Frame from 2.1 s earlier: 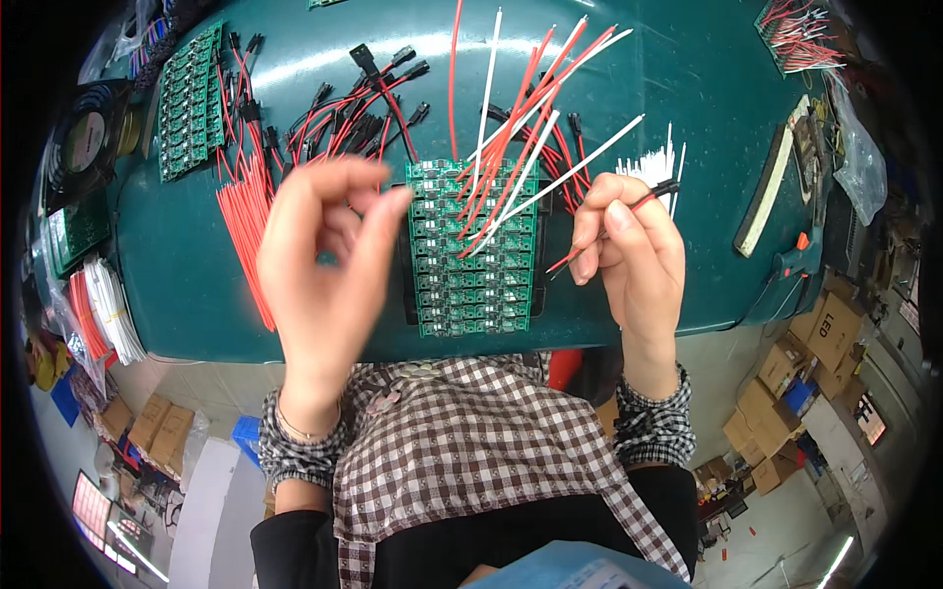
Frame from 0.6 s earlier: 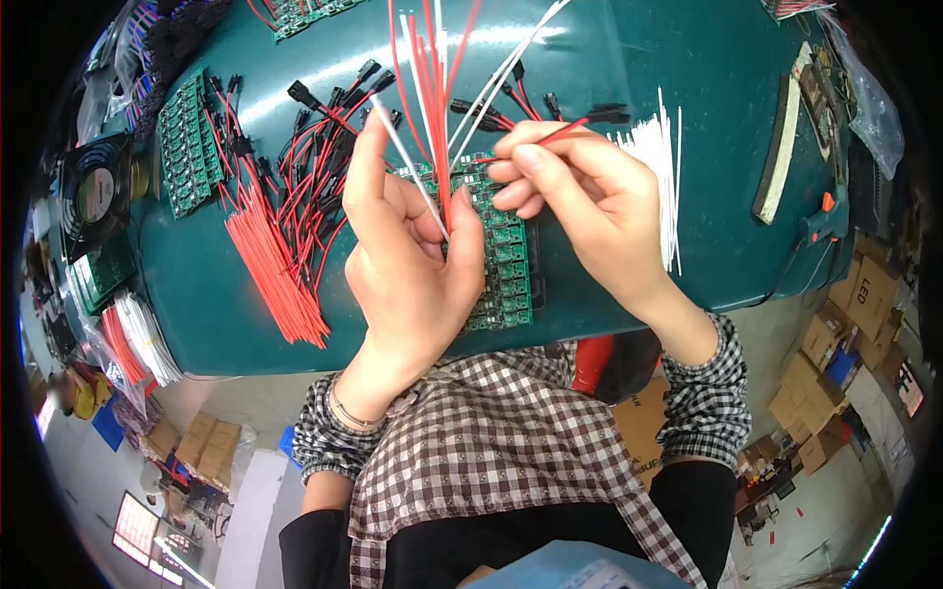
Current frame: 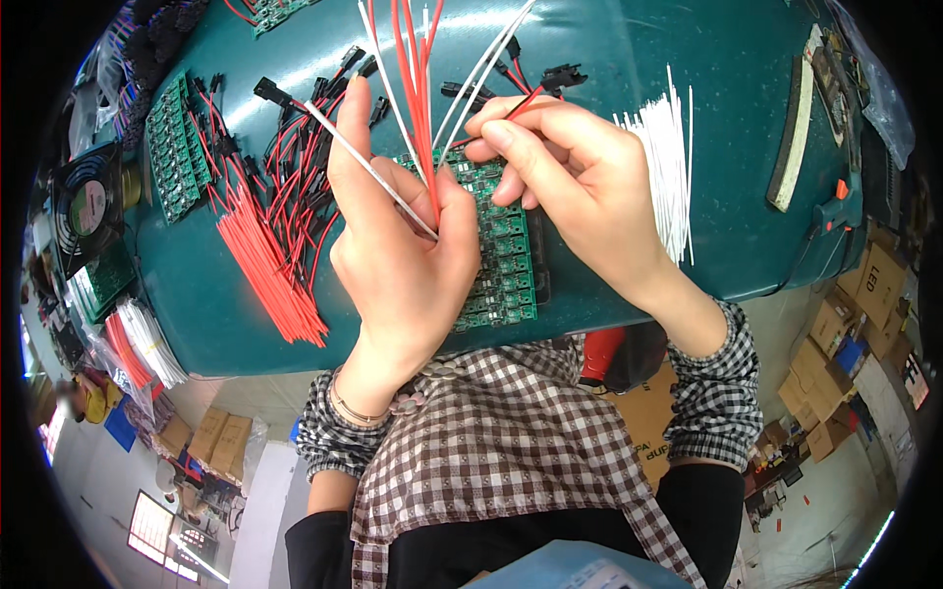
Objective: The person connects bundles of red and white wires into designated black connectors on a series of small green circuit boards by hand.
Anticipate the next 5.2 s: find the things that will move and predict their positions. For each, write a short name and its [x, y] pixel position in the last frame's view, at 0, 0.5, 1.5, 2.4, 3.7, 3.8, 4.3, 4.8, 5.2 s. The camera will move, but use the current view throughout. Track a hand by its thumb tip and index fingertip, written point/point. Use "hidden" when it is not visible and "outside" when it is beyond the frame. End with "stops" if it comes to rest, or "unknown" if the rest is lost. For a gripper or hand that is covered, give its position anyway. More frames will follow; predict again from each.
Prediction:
red-black wire with black connector: [519, 107] [479, 134] [495, 75] hidden hidden hidden hidden hidden hidden
red-black wire with black connector: hidden hidden hidden [564, 95] [582, 119] [553, 113] [521, 113] stops
red-black wire with black connector: hidden hidden hidden hidden hidden hidden hidden [238, 136] [214, 179]
bunch of red and white wires: [423, 103] [418, 106] [440, 103] [482, 95] stops
left hand: [442, 176]/[343, 93] [439, 176]/[347, 88] [449, 177]/[369, 84] [463, 239]/[323, 122] [289, 108]/[282, 109] [275, 105]/[272, 106] [268, 110]/[266, 109] [274, 115]/[265, 114] [223, 190]/[220, 176]
right hand: [496, 135]/[484, 139] [472, 157]/[477, 140] [480, 117]/[487, 110] [556, 60]/[573, 66] [536, 145]/[524, 134] [522, 135]/[504, 123] [498, 137]/[489, 135] [492, 146]/[495, 144] [497, 145]/[500, 138]

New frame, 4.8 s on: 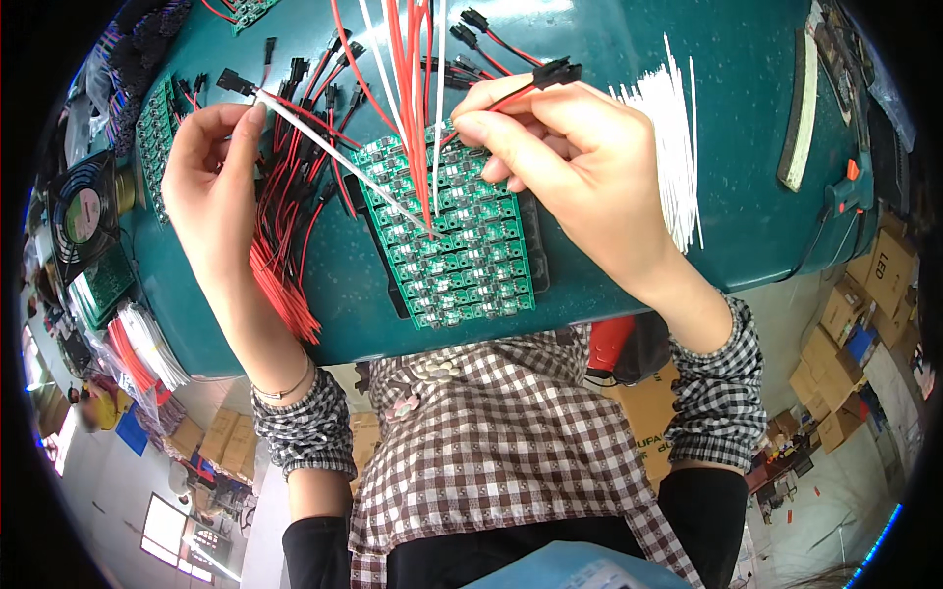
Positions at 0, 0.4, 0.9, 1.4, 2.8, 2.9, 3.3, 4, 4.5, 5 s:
red-black wire with black connector: [507, 100] [510, 95] [506, 95] [458, 120] [484, 51] stops
red-black wire with black connector: [224, 135] [196, 179] [332, 237] [330, 236] [295, 180] [304, 172] [303, 166] [316, 168] [326, 174] [336, 114]
left hand: [259, 111]/[251, 112] [206, 190]/[204, 176] [352, 240]/[346, 215] [361, 235]/[356, 213] [335, 197]/[323, 186] [339, 187]/[327, 177] [339, 183]/[329, 171] [343, 185]/[332, 173] [348, 185]/[333, 181] [367, 155]/[347, 157]
right hand: [477, 127]/[481, 125] [482, 125]/[487, 119] [474, 125]/[486, 118] [462, 143]/[481, 128] [560, 50]/[578, 29] [556, 48]/[575, 34] [559, 42]/[574, 41] [559, 42]/[572, 43] [559, 44]/[572, 44] [583, 33]/[563, 19]

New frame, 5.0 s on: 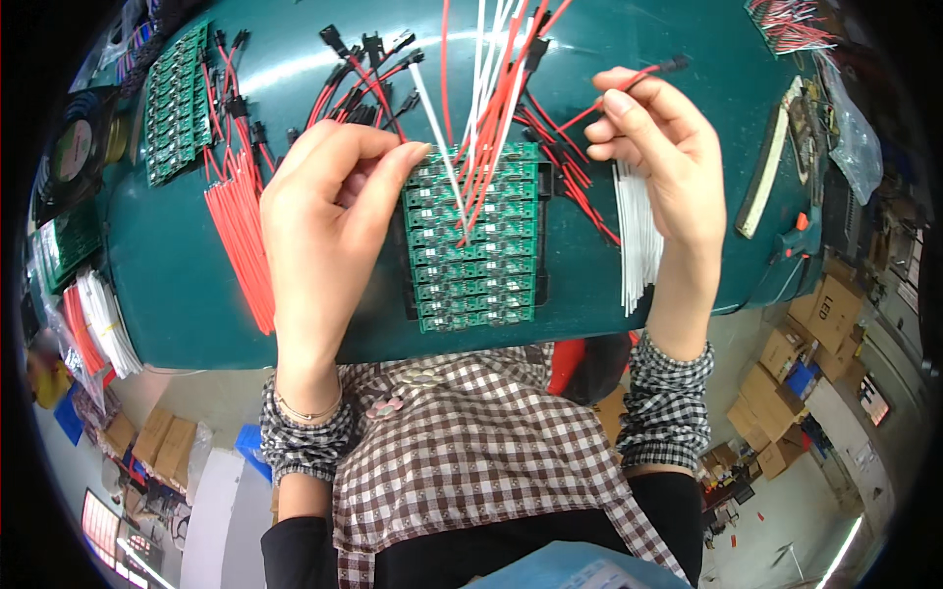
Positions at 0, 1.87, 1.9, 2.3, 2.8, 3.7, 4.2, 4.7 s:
red-black wire with black connector: [619, 90] [552, 159] [553, 159] [531, 186] [526, 120] stops
red-black wire with black connector: hidden [263, 126] [262, 132] [304, 202] [377, 220] [342, 211] [349, 191] [370, 179]
left hand: [411, 158]/[390, 155] [252, 100]/[247, 94] [248, 110]/[241, 103] [278, 206]/[256, 182] [355, 223]/[339, 198] [368, 220]/[363, 206] [372, 198]/[360, 200] [385, 188]/[372, 183]
right hand: [614, 96]/[596, 79] [519, 170]/[519, 158] [518, 172]/[521, 160] [499, 193]/[523, 185] [494, 169]/[510, 164] [583, 129]/[592, 115] [544, 120]/[566, 117] [544, 108]/[568, 112]

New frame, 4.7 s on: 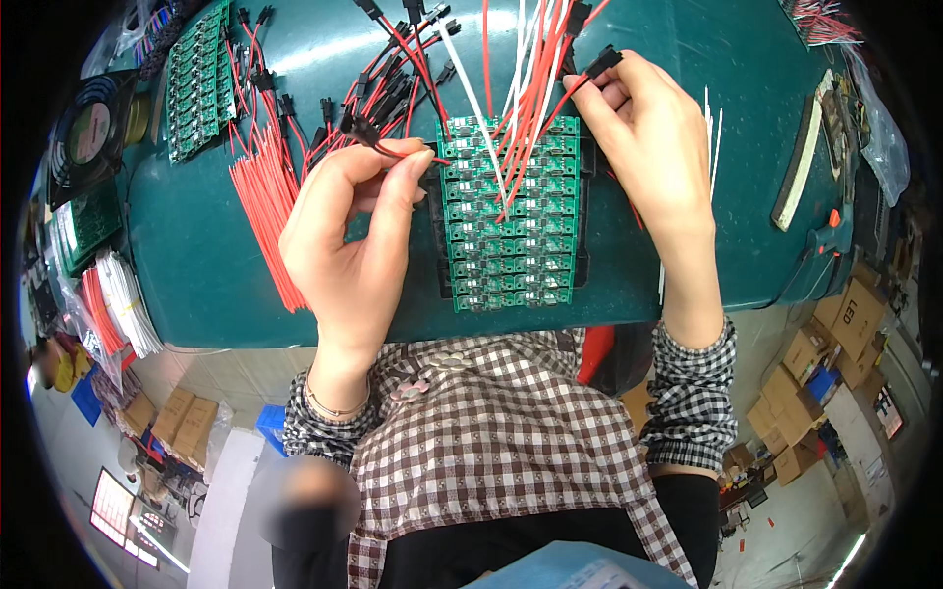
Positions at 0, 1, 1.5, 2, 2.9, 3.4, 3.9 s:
red-black wire with black connector: [398, 153] [418, 95] stops
red-black wire with black connector: hidden [656, 138] [614, 235] [633, 263] [600, 187] [597, 185] [580, 187]
left hand: [414, 163]/[400, 157] [432, 149]/[413, 146] [528, 272]/[539, 296] [516, 308]/[536, 285] [350, 124]/[349, 105] [364, 97]/[354, 77] [367, 69]/[354, 48]
right hand: [578, 86]/[603, 92] [671, 134]/[654, 111] [585, 264]/[575, 246] [583, 283]/[572, 275] [576, 194]/[559, 184] [568, 193]/[555, 181] [555, 190]/[552, 170]

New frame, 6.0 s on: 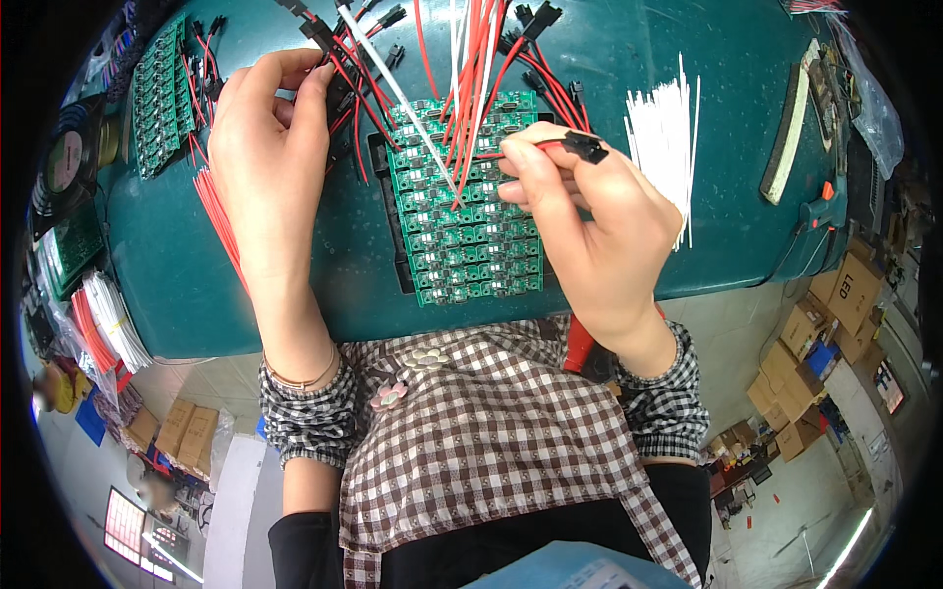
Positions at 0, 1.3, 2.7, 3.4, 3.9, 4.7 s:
red-black wire with black connector: [542, 146] [532, 102] [531, 59] stops
red-black wire with black connector: hidden hidden [332, 67] [222, 102] [259, 183] [335, 276]
red-black wire with black connector: hidden hidden hidden hidden [720, 88] [503, 283]
left hand: [319, 74]/[310, 62] [324, 72]/[314, 59] [348, 64]/[325, 64] [212, 77]/[199, 90] [279, 191]/[268, 160] [407, 281]/[392, 241]
right hand: [509, 158]/[527, 145] [501, 142]/[511, 144] [546, 44]/[568, 49] [580, 23]/[587, 22] [733, 79]/[721, 48] [454, 256]/[448, 307]

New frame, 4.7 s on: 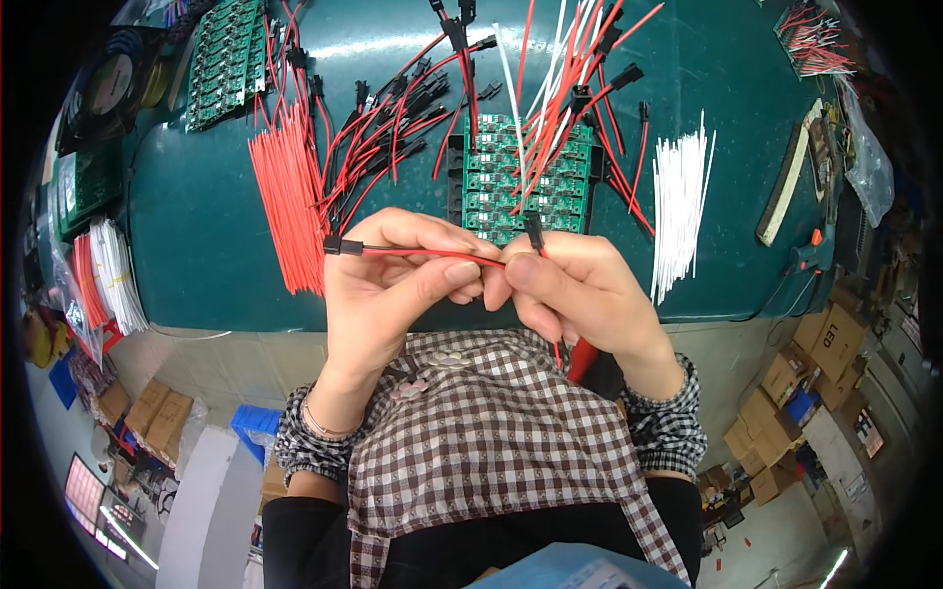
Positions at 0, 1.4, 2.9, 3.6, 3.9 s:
red-black wire with black connector: [418, 253] [397, 193] [451, 111] [430, 115] [430, 115]
red-black wire with black connector: [547, 287] [574, 249] [569, 252] [620, 243] [623, 253]
left hand: [461, 275]/[455, 237] [435, 186]/[437, 163] [467, 165]/[458, 163] [535, 285]/[539, 263] [539, 300]/[544, 302]
right hand: [511, 257]/[491, 306] [545, 224]/[528, 231] [535, 231]/[524, 234] [631, 233]/[595, 215] [586, 276]/[580, 248]

